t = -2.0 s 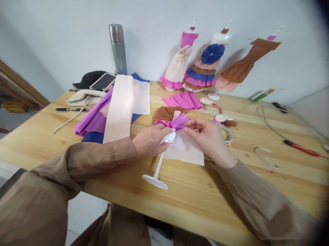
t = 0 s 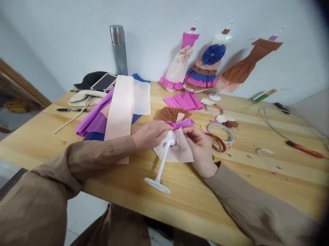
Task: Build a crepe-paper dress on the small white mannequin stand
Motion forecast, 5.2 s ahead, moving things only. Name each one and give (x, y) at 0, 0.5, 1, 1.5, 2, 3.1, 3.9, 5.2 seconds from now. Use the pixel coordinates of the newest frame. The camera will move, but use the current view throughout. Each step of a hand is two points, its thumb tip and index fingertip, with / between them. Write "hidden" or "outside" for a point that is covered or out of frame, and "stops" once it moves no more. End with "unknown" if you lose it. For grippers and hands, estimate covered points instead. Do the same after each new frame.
pale pink crepe paper sheet: (179, 148) (175, 148) (175, 148) (178, 149) (180, 150) (177, 148) (174, 146) (170, 144)
left hand: (167, 131)/(173, 133) (166, 132)/(170, 133) (166, 134)/(170, 131) (170, 137)/(171, 136) (171, 138)/(170, 138) (174, 141)/(173, 141) (171, 136)/(170, 142) (158, 130)/(163, 132)
right hand: (179, 134)/(180, 134) (178, 137)/(172, 134) (179, 136)/(173, 131) (179, 136)/(174, 131) (180, 130)/(172, 128) (180, 129)/(176, 129) (177, 129)/(173, 125) (177, 134)/(169, 124)

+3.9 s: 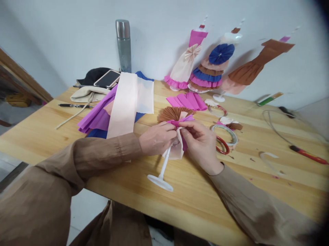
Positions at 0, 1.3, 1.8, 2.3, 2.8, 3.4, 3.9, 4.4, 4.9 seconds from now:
left hand: (175, 136)/(173, 142) (162, 129)/(166, 131) (165, 129)/(168, 128) (168, 149)/(160, 143) (158, 143)/(162, 140) (159, 145)/(165, 143) (160, 149)/(163, 148) (162, 152)/(159, 155) (164, 151)/(158, 154)
right hand: (182, 129)/(178, 125) (181, 134)/(173, 124) (181, 135)/(172, 122) (181, 135)/(172, 125) (180, 136)/(171, 125) stops

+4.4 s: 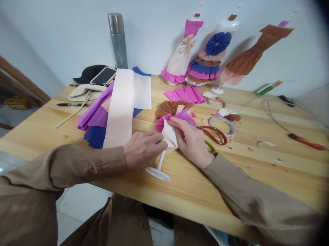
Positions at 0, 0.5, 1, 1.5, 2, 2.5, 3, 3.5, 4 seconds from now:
left hand: (160, 146)/(157, 149) (161, 144)/(156, 147) (160, 136)/(156, 139) (161, 140)/(157, 141) (171, 132)/(170, 132) (170, 135)/(169, 134) (173, 133)/(176, 128) (170, 127)/(172, 127) (165, 121)/(159, 129)
right hand: (176, 129)/(167, 120) (175, 130)/(167, 120) (176, 130)/(168, 121) (176, 130)/(168, 120) (179, 129)/(175, 114) (189, 128)/(182, 120) (184, 129)/(179, 114) (183, 129)/(177, 114) (220, 112)/(215, 108)

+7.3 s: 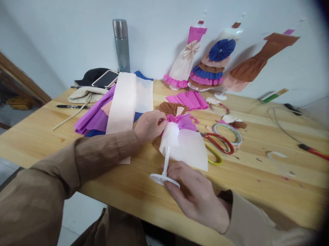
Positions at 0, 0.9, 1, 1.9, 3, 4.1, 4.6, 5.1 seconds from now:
small white mannequin stand with brown and magenta paper dress: (171, 135) (170, 140) (170, 140) (172, 141) (173, 141) (172, 141) stops
pale pink crepe paper sheet: (189, 148) (175, 147) (173, 146) (173, 145) (174, 145) (172, 146) stops
left hand: (164, 120)/(164, 124) (170, 132)/(169, 132) (171, 131)/(169, 133) (170, 131)/(167, 131) (167, 125)/(162, 131) (171, 127)/(171, 132) (169, 123)/(172, 123) (176, 125)/(177, 122)
right hand: (170, 180)/(171, 188) (185, 146)/(173, 135) (183, 139)/(170, 128) (180, 134)/(171, 123) (179, 136)/(170, 128) stops

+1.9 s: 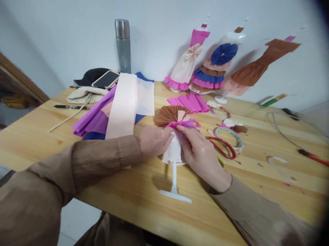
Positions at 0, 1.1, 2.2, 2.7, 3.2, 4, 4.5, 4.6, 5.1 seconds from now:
pale pink crepe paper sheet: (174, 149) (175, 149) (173, 149) (172, 149) (172, 149) (172, 148) (187, 151) (192, 154) (192, 154)
left hand: (172, 135)/(168, 134) (169, 128)/(163, 134) (174, 131)/(173, 136) (172, 127)/(174, 127) (179, 128)/(179, 126) (173, 114)/(163, 132) (172, 119)/(159, 133) (172, 121)/(160, 135) (186, 151)/(171, 155)
right hand: (182, 138)/(174, 127) (181, 139)/(172, 132) (180, 140)/(171, 133) (180, 141)/(172, 135) (181, 141)/(172, 134) (181, 142)/(172, 134) (204, 140)/(190, 135) (214, 134)/(200, 132) (197, 139)/(202, 137)

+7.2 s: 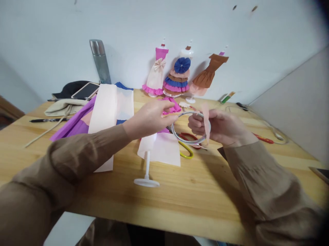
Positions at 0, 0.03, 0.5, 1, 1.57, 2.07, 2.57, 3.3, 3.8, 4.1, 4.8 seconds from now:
white tape roll: (189, 128) (188, 129) (183, 124) (181, 104) (175, 94) (169, 72) (179, 88) (191, 114) (199, 120) (215, 109) (225, 106)
thin peach paper strip: (207, 123) (206, 123) (198, 122) (183, 122) (186, 123) (200, 130) (216, 138) stops
left hand: (177, 118)/(174, 120) (179, 119)/(175, 123) (182, 118)/(177, 126) (175, 100)/(172, 111) (171, 90)/(167, 101) (157, 71)/(159, 79) (171, 84)/(169, 93) (187, 120)/(186, 122) (178, 105)/(180, 105) (175, 116)/(168, 124) (187, 126)/(184, 130)
right hand: (197, 115)/(205, 121) (196, 115)/(203, 122) (194, 108)/(197, 111) (191, 114)/(198, 119) (196, 122)/(203, 122) unknown

